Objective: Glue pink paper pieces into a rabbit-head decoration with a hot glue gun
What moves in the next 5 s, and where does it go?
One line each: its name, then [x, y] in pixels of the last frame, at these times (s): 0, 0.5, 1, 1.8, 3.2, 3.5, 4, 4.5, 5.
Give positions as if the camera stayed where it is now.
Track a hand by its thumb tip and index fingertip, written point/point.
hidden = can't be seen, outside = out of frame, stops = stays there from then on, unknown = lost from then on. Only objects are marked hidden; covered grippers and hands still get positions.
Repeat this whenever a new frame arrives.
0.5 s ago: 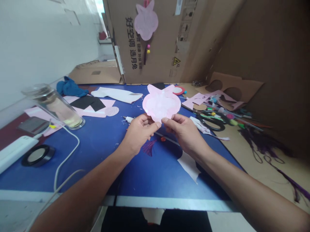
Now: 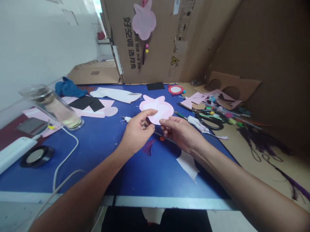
pink paper rabbit-head cutout: [157, 109] [152, 109] [149, 107] [150, 109] [156, 109] [157, 110] [148, 104] stops
purple tassel with orange bead: [150, 146] [150, 146] [150, 146] [149, 145] [156, 139] [156, 139] [144, 134] [146, 135] [148, 136]
left hand: [154, 127]/[157, 113] [154, 122]/[151, 113] [151, 118]/[149, 111] [151, 124]/[149, 113] [163, 132]/[158, 115] [163, 132]/[159, 116] [156, 121]/[147, 109] [158, 122]/[148, 110] [155, 119]/[147, 109]
right hand: [157, 120]/[166, 125] [161, 120]/[165, 127] [167, 136]/[161, 134] [168, 134]/[163, 137] [162, 125]/[157, 124] [160, 126]/[157, 125] [154, 124]/[160, 116] [150, 129]/[157, 121] [149, 127]/[154, 127]

